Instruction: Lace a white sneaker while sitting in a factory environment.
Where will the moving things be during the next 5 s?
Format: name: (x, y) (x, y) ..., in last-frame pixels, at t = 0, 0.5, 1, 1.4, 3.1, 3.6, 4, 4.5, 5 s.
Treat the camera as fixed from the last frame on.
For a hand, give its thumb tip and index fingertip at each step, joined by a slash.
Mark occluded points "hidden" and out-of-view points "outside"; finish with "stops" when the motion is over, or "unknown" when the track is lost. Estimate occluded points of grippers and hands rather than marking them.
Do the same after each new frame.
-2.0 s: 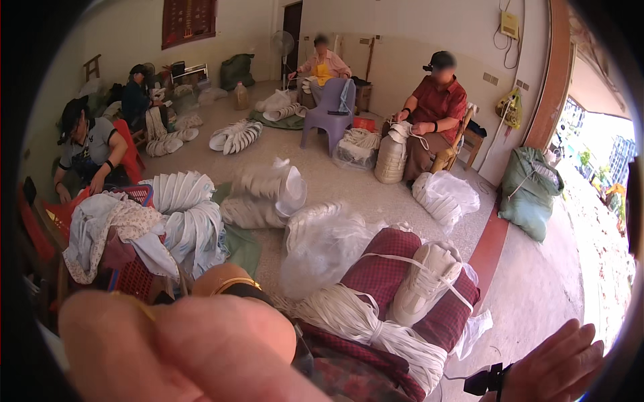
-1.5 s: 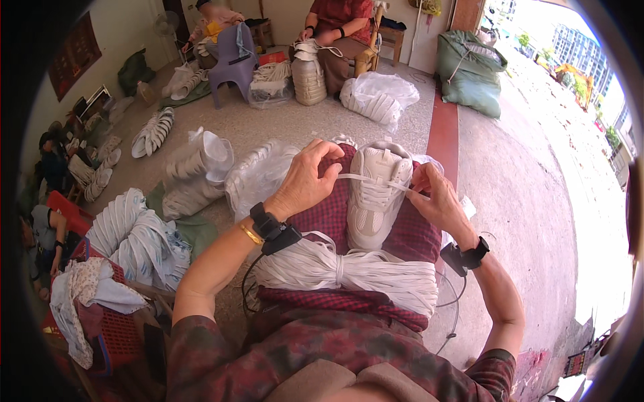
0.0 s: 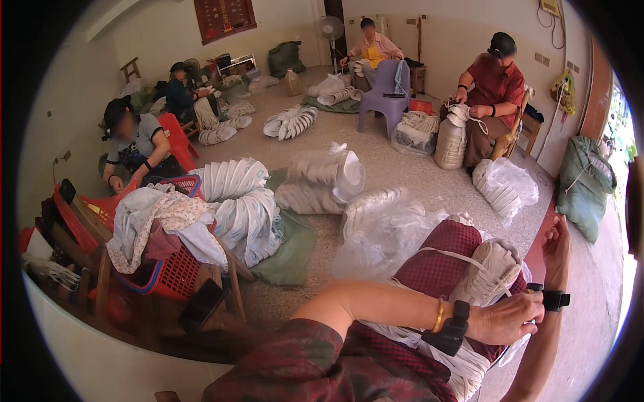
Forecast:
white shoelace: (481, 268) (481, 268) (481, 268) (481, 268) (444, 238) (457, 277) (475, 275) stops
left hand: (529, 331)/(531, 323) (531, 344)/(542, 323) (528, 360)/(548, 336) (492, 258)/(490, 253) (269, 129)/(277, 110) (462, 218)/(468, 206) (475, 251)/(477, 247) (467, 258)/(469, 255) (465, 261)/(467, 257)
right hand: (562, 214)/(556, 218) (561, 220)/(553, 223) (570, 224)/(562, 223) (538, 267)/(529, 273) unknown

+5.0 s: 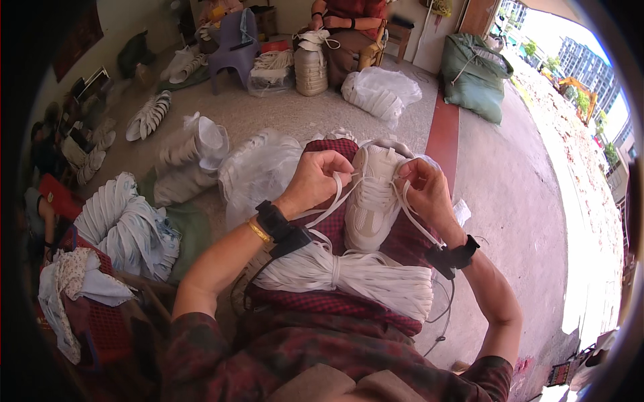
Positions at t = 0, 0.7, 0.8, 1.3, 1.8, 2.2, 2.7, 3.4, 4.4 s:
white shoelace: (374, 186) (375, 193) (373, 192) (361, 196) (369, 203) (374, 203) (374, 192) (391, 171) (386, 155)
white sneaker: (374, 197) (375, 198) (372, 198) (374, 207) (376, 209) (378, 211) (371, 205) (384, 197) (376, 197)
left hand: (348, 177)/(349, 172) (355, 171)/(365, 166) (356, 169)/(361, 165) (366, 180)/(361, 175) (376, 174)/(376, 161) (377, 176)/(380, 163) (368, 160)/(362, 159) (408, 135)/(411, 146) (392, 17)/(409, 34)
right hand: (399, 181)/(402, 178) (404, 180)/(398, 169) (399, 182)/(395, 174) (407, 177)/(405, 184) (406, 179)/(411, 177) (401, 177)/(406, 180) (400, 152)/(395, 166) (420, 101)/(407, 110) (405, 172)/(405, 164)

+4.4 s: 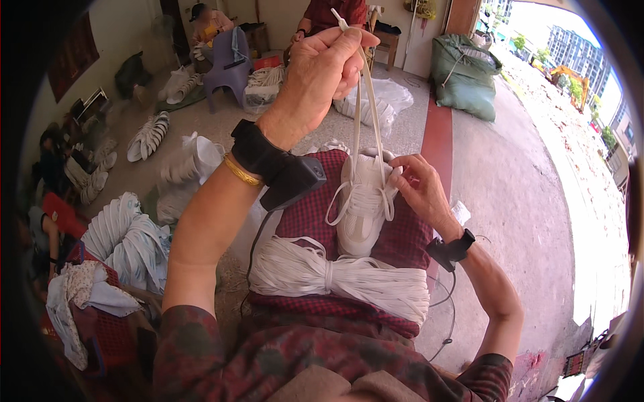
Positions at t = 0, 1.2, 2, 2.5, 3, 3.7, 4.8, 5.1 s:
white shoelace: (370, 161) (373, 180) (375, 182) (376, 186) (356, 177) (370, 184) (382, 194) (364, 188)
left hand: (360, 29)/(380, 43) (342, 195)/(344, 185) (336, 188)/(339, 178) (346, 163)/(342, 155) (279, 146)/(277, 146) (336, 183)/(353, 163) (363, 218)/(354, 204) unknown
right hand: (393, 177)/(393, 169) (402, 196)/(403, 183) (419, 188)/(415, 178) (409, 214)/(417, 203) (407, 199)/(392, 180) (395, 185)/(393, 181) (399, 211)/(410, 201) outside/(540, 385)

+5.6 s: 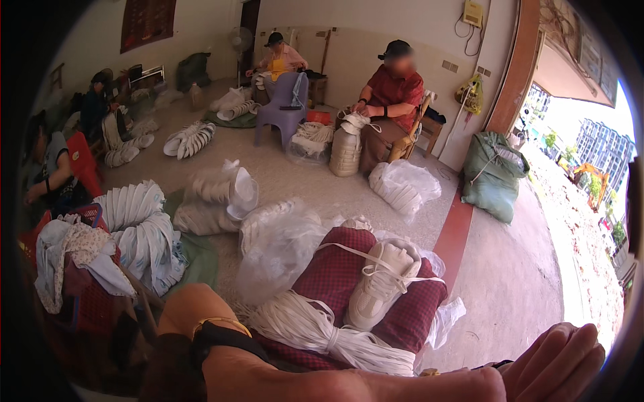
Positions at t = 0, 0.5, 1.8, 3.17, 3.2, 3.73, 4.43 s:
white shoelace: (386, 269) (386, 269) (386, 269) (385, 266) (386, 266) (389, 268) (400, 280)

